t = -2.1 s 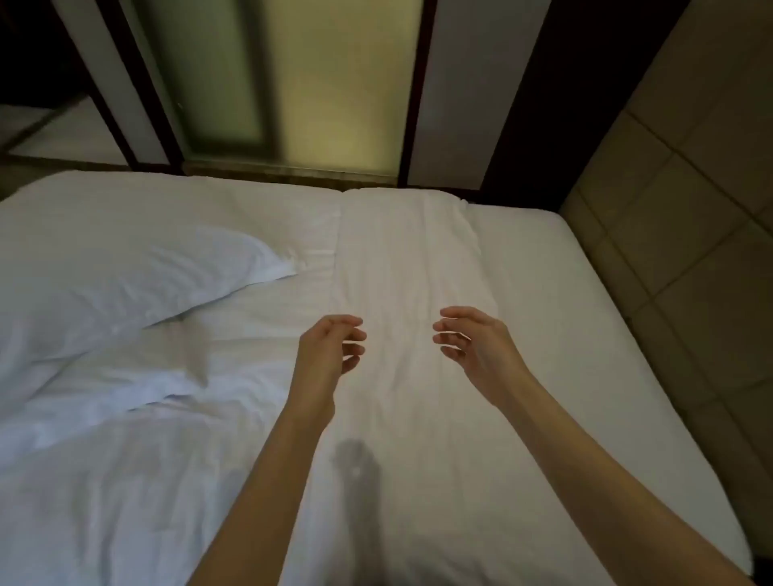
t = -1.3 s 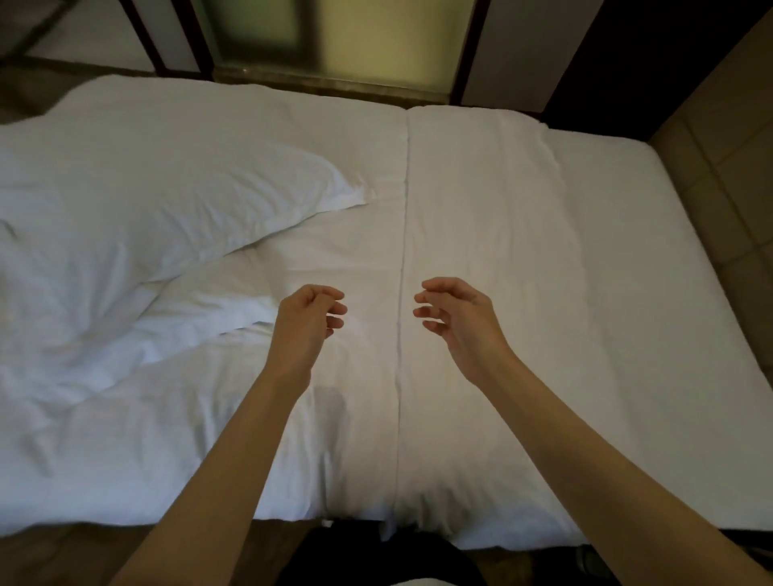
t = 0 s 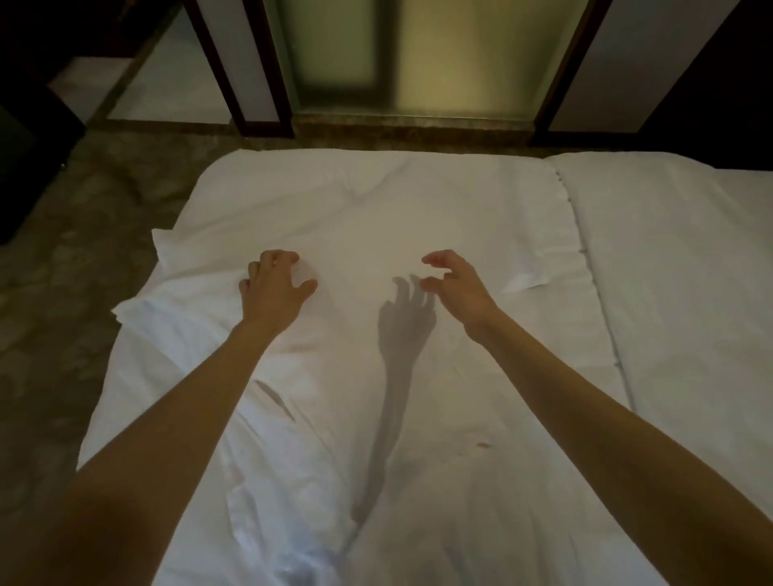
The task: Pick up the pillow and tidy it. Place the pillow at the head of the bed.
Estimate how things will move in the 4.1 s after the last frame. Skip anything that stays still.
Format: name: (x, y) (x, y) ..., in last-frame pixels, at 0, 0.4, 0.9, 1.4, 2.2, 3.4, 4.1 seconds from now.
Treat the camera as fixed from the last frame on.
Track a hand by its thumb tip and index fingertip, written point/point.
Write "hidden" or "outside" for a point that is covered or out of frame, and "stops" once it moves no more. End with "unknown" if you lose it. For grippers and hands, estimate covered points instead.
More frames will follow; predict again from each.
plump white pillow: (380, 302) (382, 291) (392, 295) (444, 334) (644, 525) (598, 451) outside
left hand: (312, 278)/(294, 258) (297, 252)/(272, 255) (320, 264)/(291, 273) (417, 327)/(386, 321) (678, 479)/(647, 457) (572, 382)/(551, 394) outside
right hand: (421, 279)/(422, 260) (365, 291)/(396, 248) (386, 311)/(414, 266) (496, 375)/(506, 331) (772, 505)/(755, 483) (706, 438)/(666, 457) outside

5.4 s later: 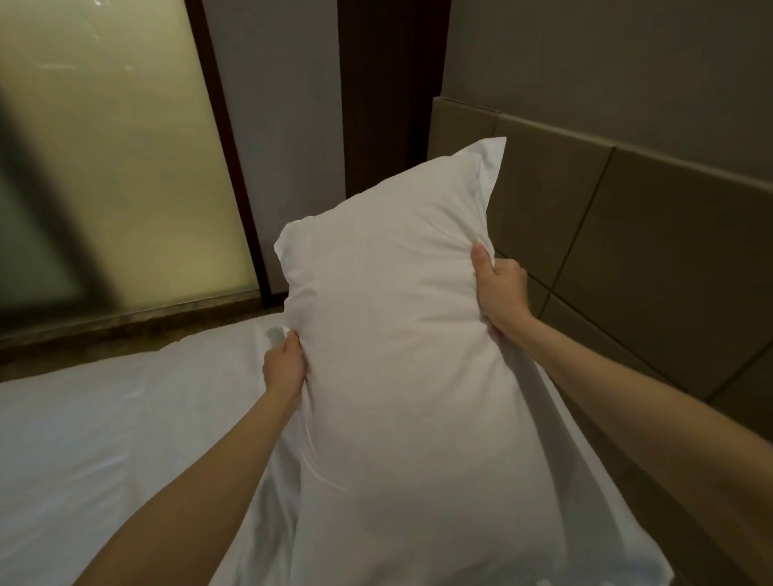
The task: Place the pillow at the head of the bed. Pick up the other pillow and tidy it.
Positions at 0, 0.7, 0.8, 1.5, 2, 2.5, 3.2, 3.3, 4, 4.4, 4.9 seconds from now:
plump white pillow: (405, 369) (427, 325) (425, 348) (428, 344) (433, 344) (432, 347) (431, 344) (432, 342) (430, 326) stops
left hand: (290, 327)/(309, 341) (366, 290)/(364, 288) (361, 300)/(353, 296) (359, 311)/(355, 309) (366, 303)/(367, 310) (370, 297)/(372, 301) (367, 297)/(371, 302) (367, 297)/(370, 304) (357, 290)/(370, 298) (264, 357)/(289, 360) outside
right hand: (477, 245)/(486, 289) (449, 231)/(453, 229) (443, 267)/(452, 254) (473, 284)/(467, 286) (483, 293)/(480, 297) (486, 321)/(509, 317) (501, 305)/(509, 297) (511, 321)/(522, 314) (483, 280)/(480, 284) (472, 357)/(466, 361) (416, 566)/(415, 577)

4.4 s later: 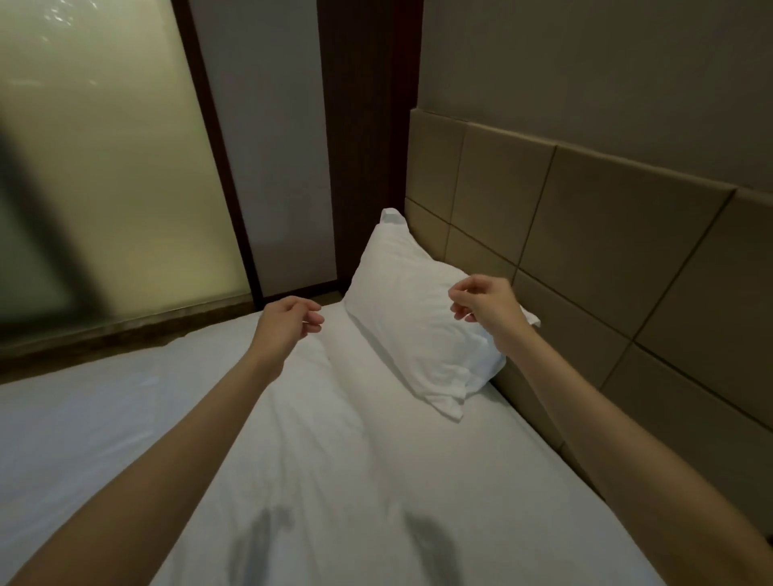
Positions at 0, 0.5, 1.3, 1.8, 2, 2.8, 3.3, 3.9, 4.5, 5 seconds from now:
left hand: (300, 304)/(319, 307) (264, 477)/(291, 472) outside outside outside outside outside outside outside outside
right hand: (454, 296)/(451, 297) (424, 421)/(424, 423) outside outside outside outside outside outside outside outside

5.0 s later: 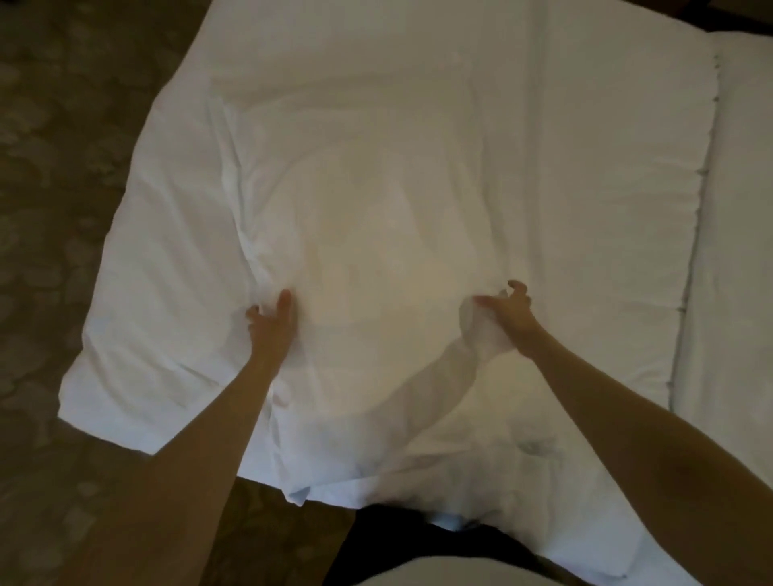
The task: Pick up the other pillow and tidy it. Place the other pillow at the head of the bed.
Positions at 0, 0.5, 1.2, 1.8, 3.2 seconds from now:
flatter white pillow: (368, 278) (372, 288) (633, 370) outside outside
left hand: (286, 290)/(258, 308) (324, 271)/(292, 273) (653, 363)/(611, 316) outside outside
right hand: (471, 296)/(508, 286) (444, 273)/(465, 271) outside outside outside

